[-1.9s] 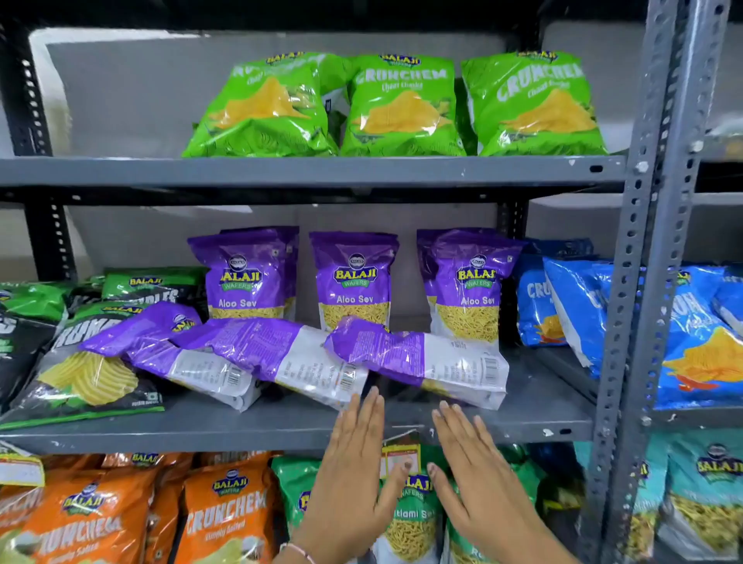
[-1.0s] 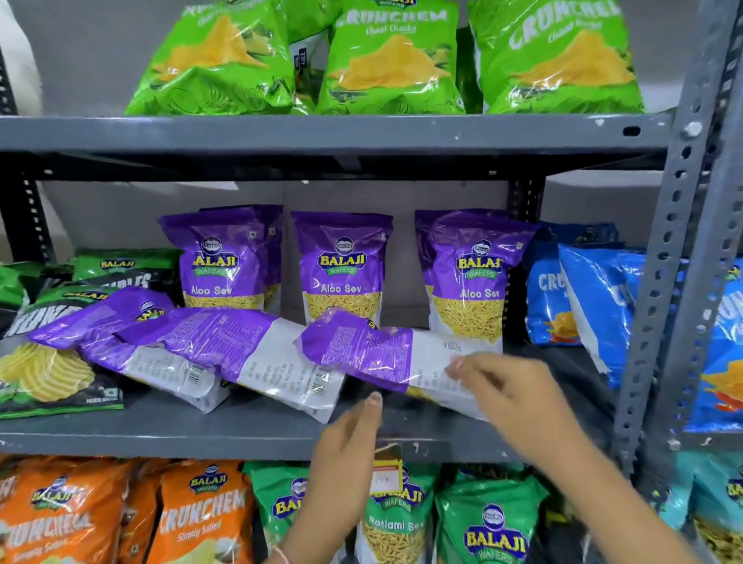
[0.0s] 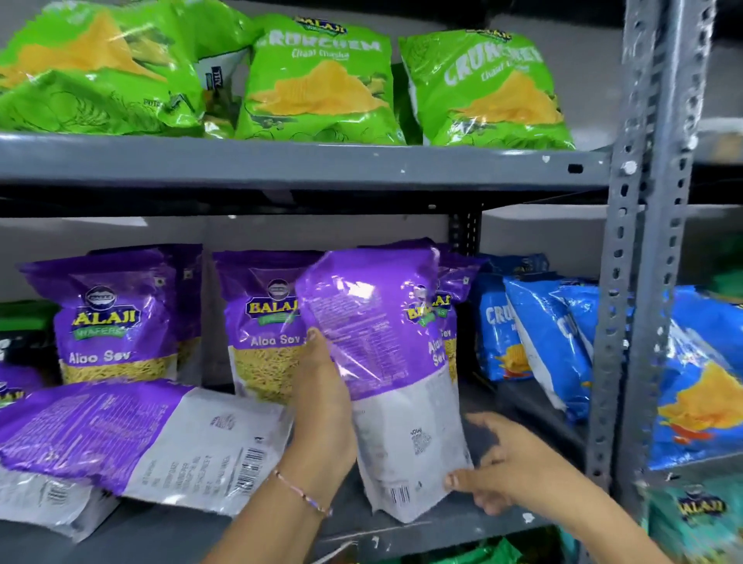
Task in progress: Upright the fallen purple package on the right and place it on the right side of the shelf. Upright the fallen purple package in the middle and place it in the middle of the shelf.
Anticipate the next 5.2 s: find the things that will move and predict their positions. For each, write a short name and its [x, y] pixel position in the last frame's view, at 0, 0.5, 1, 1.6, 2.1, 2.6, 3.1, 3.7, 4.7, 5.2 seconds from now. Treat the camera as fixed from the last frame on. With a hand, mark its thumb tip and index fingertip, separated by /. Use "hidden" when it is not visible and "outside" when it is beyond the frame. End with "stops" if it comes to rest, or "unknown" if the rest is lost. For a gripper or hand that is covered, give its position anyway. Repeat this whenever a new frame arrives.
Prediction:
purple Aloo Sev pouch: [385, 378] [433, 360] [435, 358] [450, 372] [442, 362] [438, 346] [461, 360] [468, 361] [440, 363] [440, 363]
purple Aloo Sev pouch: [145, 444] [145, 444] [145, 444] [145, 444] [145, 444] [145, 444] [145, 444] [145, 444] [160, 440] [194, 432]
left hand: [320, 327]/[357, 326] [428, 381]/[418, 364] [376, 306]/[387, 313] [481, 425]/[424, 381] [439, 447]/[422, 395] [439, 428]/[425, 391] [459, 453]/[439, 403] [478, 451]/[444, 406] [202, 464]/[188, 522] [185, 453]/[173, 439]
right hand: [450, 501]/[456, 428] [466, 438]/[477, 385] [494, 304]/[484, 301] [507, 359]/[484, 383] [477, 447]/[490, 383] [460, 409]/[477, 374] [491, 436]/[502, 390] [491, 433]/[506, 387] [280, 396]/[277, 388] [219, 386]/[219, 417]

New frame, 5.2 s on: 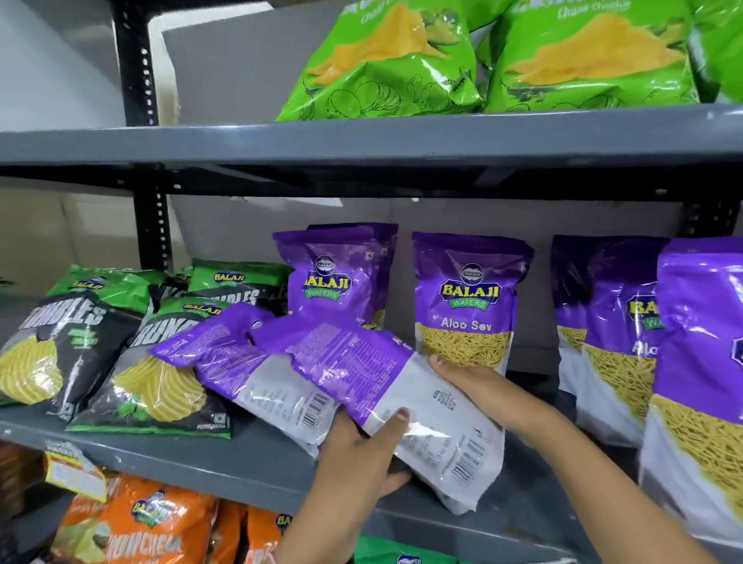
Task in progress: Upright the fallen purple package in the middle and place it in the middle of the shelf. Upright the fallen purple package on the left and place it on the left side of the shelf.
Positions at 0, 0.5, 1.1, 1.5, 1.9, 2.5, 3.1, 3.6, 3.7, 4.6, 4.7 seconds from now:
purple Aloo Sev pouch: [389, 395] [443, 346] [450, 351] [444, 348] [464, 343] [475, 359] [474, 358] [463, 356] stops
purple Aloo Sev pouch: [247, 372] [247, 372] [247, 372] [247, 372] [247, 372] [247, 372] [247, 372] [250, 371] [250, 373] [286, 336] [288, 334]
left hand: [410, 415]/[396, 399] [415, 384]/[414, 349] [459, 422]/[428, 376] [405, 384]/[410, 377] [407, 373]/[420, 364] [406, 395]/[428, 389] [400, 408]/[407, 386] [260, 398]/[267, 403] [267, 389]/[278, 390] [275, 409]/[289, 359] [276, 406]/[291, 360]
right hand: [433, 360]/[422, 388] [475, 382]/[487, 356] [467, 425]/[463, 424] [481, 419]/[492, 395] [470, 426]/[484, 379] [483, 468]/[497, 401] [488, 425]/[525, 374] [303, 360]/[316, 358] [300, 358]/[313, 365] [349, 300]/[343, 301] [353, 297]/[345, 302]

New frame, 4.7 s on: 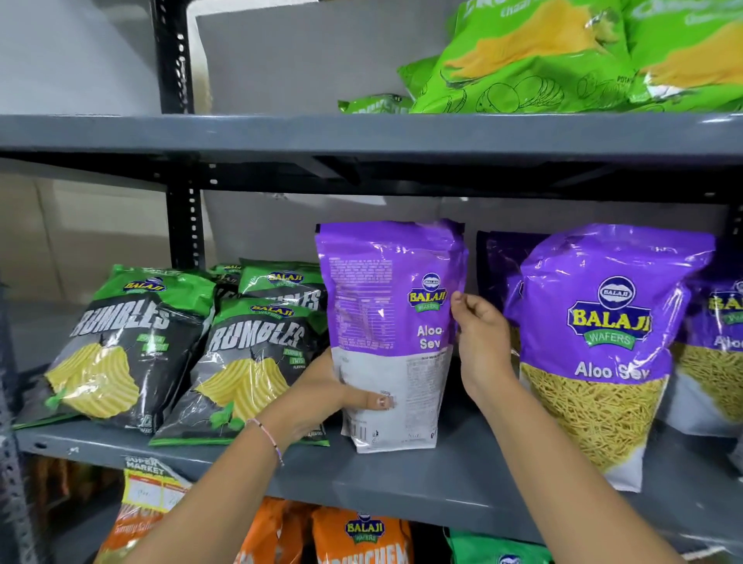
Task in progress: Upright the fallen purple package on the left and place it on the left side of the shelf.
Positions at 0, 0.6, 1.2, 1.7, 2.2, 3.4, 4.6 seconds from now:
purple Aloo Sev pouch: [390, 335] [399, 332] [395, 338] [396, 323] [409, 342] [398, 344] [398, 344]
left hand: [385, 410]/[385, 362] [338, 326]/[339, 329] [376, 372]/[359, 390] [386, 368]/[370, 353] [393, 411]/[377, 372] [463, 266]/[469, 257] outside
right hand: [451, 296]/[444, 301] [460, 336]/[445, 351] [413, 393]/[438, 357] [407, 401]/[426, 357] [413, 432]/[421, 395] [674, 330]/[684, 323] outside

